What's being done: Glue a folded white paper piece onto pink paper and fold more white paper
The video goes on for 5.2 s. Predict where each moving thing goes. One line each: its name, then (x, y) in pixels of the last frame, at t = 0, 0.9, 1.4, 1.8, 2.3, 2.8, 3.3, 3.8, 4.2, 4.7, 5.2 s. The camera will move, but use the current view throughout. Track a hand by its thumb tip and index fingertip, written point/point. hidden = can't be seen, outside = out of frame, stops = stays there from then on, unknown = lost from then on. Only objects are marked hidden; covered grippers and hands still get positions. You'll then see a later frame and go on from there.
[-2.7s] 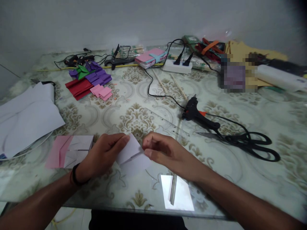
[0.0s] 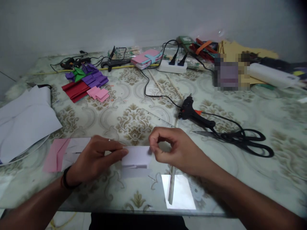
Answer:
small folded white paper: (135, 159) (139, 171) (136, 165) (133, 150) (135, 160) (130, 159) (136, 148) (139, 146) (138, 152) (140, 152) (139, 160)
left hand: (129, 151)/(125, 162) (138, 160)/(124, 173) (132, 152)/(114, 165) (123, 137)/(118, 151) (134, 156)/(136, 161) (129, 149)/(129, 155) (132, 144)/(128, 148) (132, 144)/(128, 148) (127, 144)/(134, 144) (132, 151)/(137, 140) (136, 158)/(137, 164)
right hand: (155, 152)/(155, 152) (145, 161)/(146, 161) (148, 160)/(150, 160) (143, 147)/(147, 147) (139, 155)/(141, 158) (150, 153)/(152, 154) (144, 141)/(150, 145) (140, 147)/(143, 147) (146, 146)/(140, 148) (141, 144)/(140, 143) (146, 159)/(144, 163)

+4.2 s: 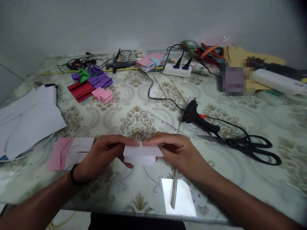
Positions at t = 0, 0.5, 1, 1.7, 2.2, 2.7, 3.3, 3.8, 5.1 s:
small folded white paper: (142, 153) (143, 154) (142, 161) (141, 159) (149, 143) (140, 146) (140, 146) (139, 140) (140, 147)
left hand: (131, 145)/(138, 146) (135, 152)/(140, 142) (140, 160)/(140, 165) (136, 156)/(138, 160) (126, 140)/(127, 137) (135, 159)/(137, 133) (137, 147)/(135, 148) (135, 146)/(137, 136) (127, 152)/(136, 143)
right hand: (150, 148)/(144, 150) (145, 146)/(144, 144) (149, 161)/(148, 165) (144, 157)/(148, 163) (158, 135)/(162, 141) (147, 140)/(147, 140) (145, 145)/(147, 151) (151, 138)/(147, 126) (152, 145)/(148, 145)

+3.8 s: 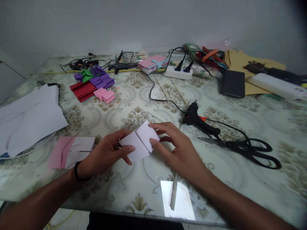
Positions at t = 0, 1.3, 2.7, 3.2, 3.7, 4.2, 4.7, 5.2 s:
small folded white paper: (140, 141) (141, 147) (143, 148) (145, 152) (143, 152) (144, 153) (143, 146) (146, 144)
left hand: (136, 147)/(138, 137) (128, 152)/(137, 144) (133, 160)/(134, 140) (134, 162)/(143, 142) (136, 160)/(147, 149) (136, 155)/(139, 151) (136, 160)/(138, 147) (131, 151)/(128, 152)
right hand: (152, 139)/(148, 127) (153, 146)/(149, 146) (162, 149)/(149, 140) (156, 158)/(150, 153) (148, 160)/(140, 152) (146, 163)/(136, 148) (151, 157)/(144, 151) (152, 151)/(144, 153)

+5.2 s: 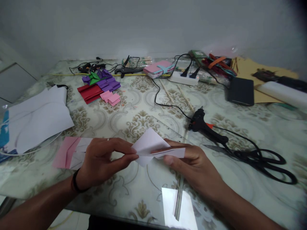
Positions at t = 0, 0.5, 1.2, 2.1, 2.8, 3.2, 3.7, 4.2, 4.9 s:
small folded white paper: (153, 149) (152, 147) (153, 143) (148, 157) (145, 168) (147, 166) (148, 170) (139, 170) (142, 170)
left hand: (137, 155)/(135, 156) (133, 153)/(127, 156) (134, 152)/(133, 146) (135, 162)/(139, 160) (136, 169)/(153, 159) (141, 169)/(143, 165) (147, 172)/(153, 172) (142, 168)/(145, 170) (144, 169)/(140, 177)
right hand: (159, 156)/(151, 158) (159, 154)/(152, 158) (162, 150)/(158, 158) (163, 158)/(158, 157) (162, 167)/(163, 156) (160, 171)/(159, 168) (155, 172)/(155, 174) (146, 170)/(145, 172) (150, 168)/(149, 172)

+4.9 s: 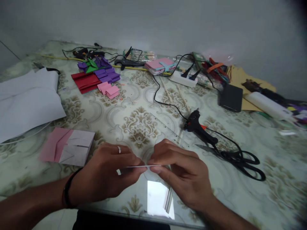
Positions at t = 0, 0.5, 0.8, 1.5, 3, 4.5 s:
small folded white paper: (141, 167) (145, 162) (146, 160) (142, 157) (147, 148) (145, 147)
left hand: (143, 165)/(138, 173) (139, 158)/(145, 160) (132, 157)/(146, 159) (144, 164)/(149, 154) (136, 141)/(134, 146) (136, 152)/(135, 143)
right hand: (150, 165)/(149, 169) (150, 161)/(152, 159) (152, 167)/(155, 163) (151, 158)/(151, 154) (155, 155)/(145, 150) (152, 155)/(158, 160)

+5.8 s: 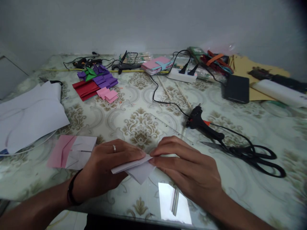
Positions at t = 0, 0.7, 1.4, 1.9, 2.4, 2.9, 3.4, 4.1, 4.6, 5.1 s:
small folded white paper: (138, 168) (141, 168) (141, 175) (133, 188) (130, 182) (132, 187) (130, 182) (127, 186) (132, 186) (140, 178)
left hand: (134, 160)/(154, 160) (138, 168)/(160, 160) (140, 180)/(156, 171) (147, 179)/(152, 179) (144, 176)/(143, 182) (138, 176)/(140, 185) (147, 182)/(145, 186) (141, 182)/(138, 194) (147, 182)/(151, 185) (141, 175)/(150, 180)
right hand: (157, 162)/(149, 166) (153, 162)/(156, 165) (156, 173)/(154, 172) (145, 181)/(152, 178) (145, 183)/(147, 182) (142, 185)/(143, 184) (145, 186)/(147, 186) (142, 188)/(139, 189) (149, 182)/(150, 183) (150, 178)/(147, 181)

